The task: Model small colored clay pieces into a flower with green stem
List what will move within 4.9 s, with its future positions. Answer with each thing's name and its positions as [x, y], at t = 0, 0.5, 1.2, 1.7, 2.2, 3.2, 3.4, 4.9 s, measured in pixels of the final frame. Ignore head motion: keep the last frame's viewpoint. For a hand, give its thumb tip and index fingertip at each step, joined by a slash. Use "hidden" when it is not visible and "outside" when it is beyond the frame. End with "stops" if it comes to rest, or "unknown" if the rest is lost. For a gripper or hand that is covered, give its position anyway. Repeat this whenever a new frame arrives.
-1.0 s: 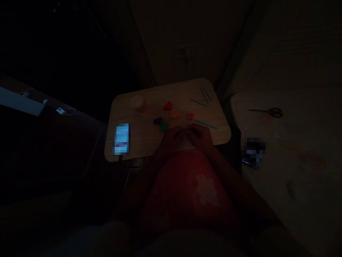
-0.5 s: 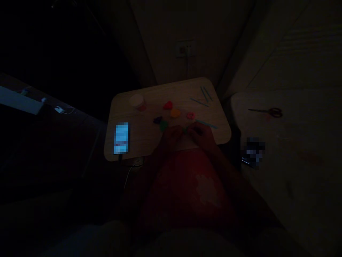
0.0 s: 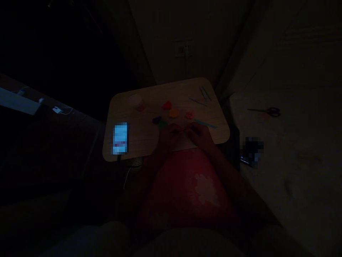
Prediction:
left hand: [184, 132]/[182, 132] [184, 132]/[181, 131] [187, 133]/[183, 135] [161, 120]/[165, 120] [162, 126]/[164, 124] [165, 126]/[163, 129] [165, 129]/[163, 128] [180, 131]/[178, 133]

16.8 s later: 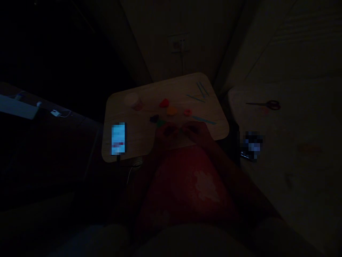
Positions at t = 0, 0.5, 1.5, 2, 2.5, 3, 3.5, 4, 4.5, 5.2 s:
left hand: [180, 130]/[177, 129] [177, 130]/[179, 126] [174, 129]/[175, 127] [172, 131]/[177, 129] [171, 131]/[176, 129] [173, 131]/[177, 132] [173, 132]/[177, 132] [173, 132]/[177, 132] [178, 132]/[177, 129] [178, 134]/[180, 131]
right hand: [183, 129]/[182, 131] [204, 120]/[206, 115] [192, 130]/[187, 128] [186, 133]/[183, 131] [186, 133]/[183, 132] [186, 133]/[184, 134] [187, 132]/[186, 133] [188, 130]/[186, 131] [188, 129]/[186, 129] [197, 129]/[193, 126]

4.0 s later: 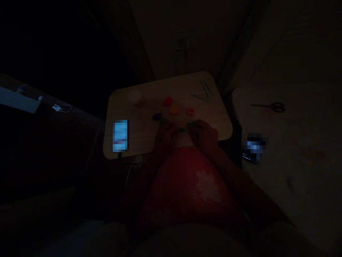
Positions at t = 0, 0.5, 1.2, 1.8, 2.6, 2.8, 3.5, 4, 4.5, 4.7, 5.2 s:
left hand: [175, 131]/[179, 131] [180, 131]/[179, 128] [180, 133]/[182, 130] [182, 139]/[187, 134] stops
right hand: [190, 130]/[188, 130] [191, 129]/[188, 129] [199, 128]/[195, 125] [194, 129]/[194, 127] [191, 133]/[190, 134] stops

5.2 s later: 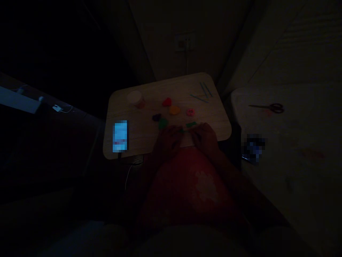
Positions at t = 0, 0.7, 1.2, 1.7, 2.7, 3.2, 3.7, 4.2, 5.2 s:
left hand: [180, 141]/[185, 135] [179, 141]/[184, 136] [180, 141]/[184, 134] [179, 141]/[184, 132] [179, 141]/[185, 131] [180, 141]/[185, 132] [180, 141]/[185, 132] [180, 141]/[185, 132] [182, 131]/[184, 129]
right hand: [192, 132]/[188, 133] [192, 131]/[188, 131] [191, 130]/[189, 131] [191, 130]/[189, 131] [191, 130]/[189, 131] [193, 130]/[190, 131] [192, 130]/[190, 133] [192, 130]/[190, 132] [196, 128]/[193, 127]

